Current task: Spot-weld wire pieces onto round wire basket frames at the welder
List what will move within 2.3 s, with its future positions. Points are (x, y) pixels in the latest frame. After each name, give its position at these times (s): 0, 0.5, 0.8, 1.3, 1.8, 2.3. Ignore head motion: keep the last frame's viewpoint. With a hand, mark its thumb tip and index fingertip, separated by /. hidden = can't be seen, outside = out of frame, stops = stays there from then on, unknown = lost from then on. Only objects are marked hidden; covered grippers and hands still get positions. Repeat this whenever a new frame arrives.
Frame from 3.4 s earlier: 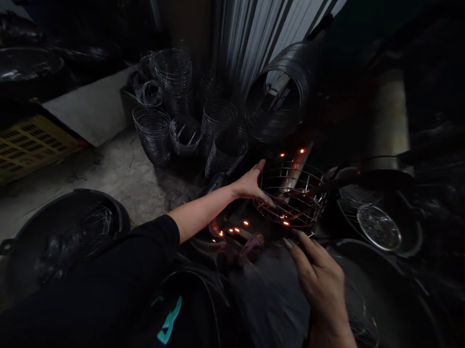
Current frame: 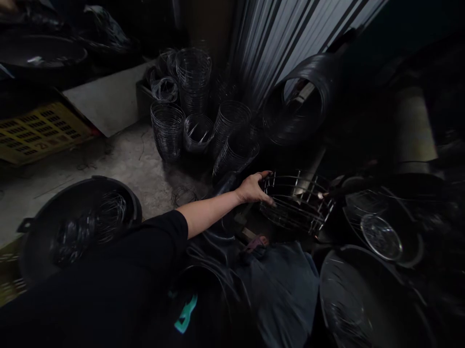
round wire basket frame: (298, 204) (282, 222) (282, 224) (298, 231) (299, 223) (307, 214)
left hand: (276, 207)/(272, 174) (265, 229)/(274, 189) (266, 234)/(276, 192) (285, 240)/(292, 200) (289, 234)/(298, 196) (296, 225)/(301, 186)

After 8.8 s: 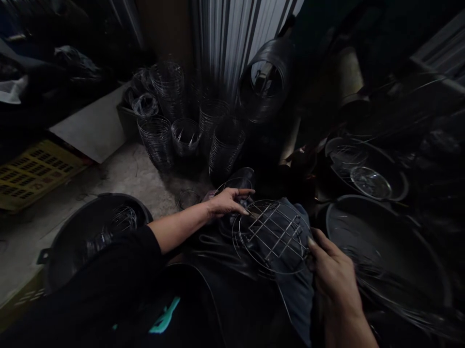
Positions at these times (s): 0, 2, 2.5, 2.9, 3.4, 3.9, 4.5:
round wire basket frame: (273, 237) (269, 223) (269, 226) (269, 225) (263, 220) (272, 223) (275, 228)
left hand: (249, 215)/(256, 193) (253, 242)/(279, 238) (243, 196)/(248, 184) (234, 191)/(240, 186) (234, 196)/(239, 183) (242, 199)/(250, 180) (254, 203)/(263, 187)
right hand: (305, 237)/(311, 228) (304, 231)/(298, 222) (291, 231)/(289, 225) (266, 221)/(274, 207) (274, 221)/(279, 215) (303, 230)/(309, 219) (309, 230)/(310, 224)

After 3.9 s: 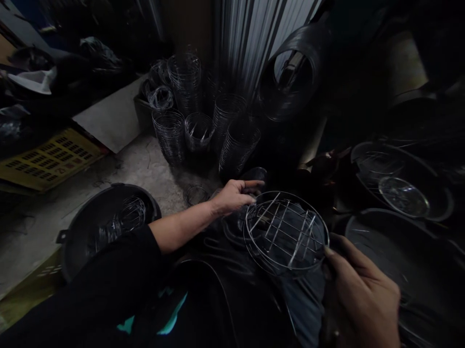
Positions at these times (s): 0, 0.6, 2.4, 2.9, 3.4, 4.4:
large wire ring: hidden hidden (303, 95) (295, 228) (288, 241) hidden
left hand: (255, 203)/(264, 184) (266, 209)/(278, 192) (307, 48)/(318, 42) unknown

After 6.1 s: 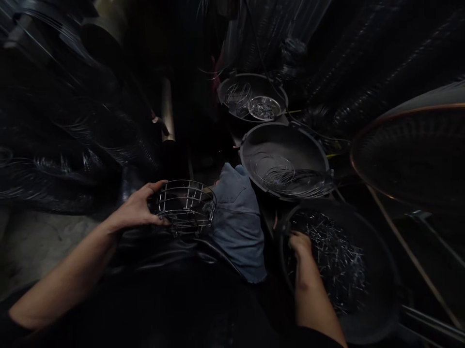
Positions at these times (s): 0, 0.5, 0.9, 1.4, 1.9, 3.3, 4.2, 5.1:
round wire basket frame: (186, 207) (182, 208) (180, 210) (166, 206) (164, 182) (152, 157) (147, 142) (154, 158)
bunch of short wire pieces: hidden (289, 246) (286, 231) (249, 189) hidden hidden hidden hidden
left hand: (168, 218)/(165, 181) (166, 220)/(163, 184) (164, 223)/(161, 185) (152, 226)/(145, 181) (157, 201)/(146, 159) (158, 175)/(142, 138) (154, 149)/(141, 115) (150, 174)/(136, 143)
right hand: (286, 228)/(288, 229) (288, 239)/(286, 242) (285, 238)/(281, 229) (243, 199)/(251, 183) unknown

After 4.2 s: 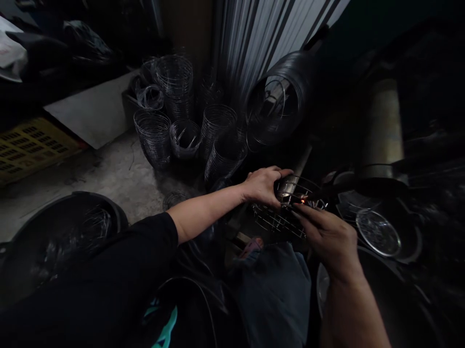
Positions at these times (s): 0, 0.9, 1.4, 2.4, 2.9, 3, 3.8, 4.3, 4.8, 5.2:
round wire basket frame: (291, 206) (280, 218) (283, 229) (292, 213) (288, 208) (289, 208) (287, 198) (274, 232) (291, 222) (292, 211)
left hand: (284, 210)/(294, 172) (261, 224)/(265, 184) (270, 243)/(275, 196) (284, 221)/(285, 182) (288, 208)/(290, 173) (285, 208)/(291, 173) (264, 208)/(261, 180) (259, 247)/(264, 200) (274, 234)/(279, 190) (278, 221)/(280, 180)
right hand: (301, 212)/(295, 205) (271, 254)/(261, 243) (278, 248)/(271, 233) (294, 225)/(287, 218) (311, 216)/(312, 203) (323, 221)/(332, 210) (270, 263)/(270, 249) (271, 251)/(265, 235) (293, 241)/(284, 230) (297, 225)/(290, 217)

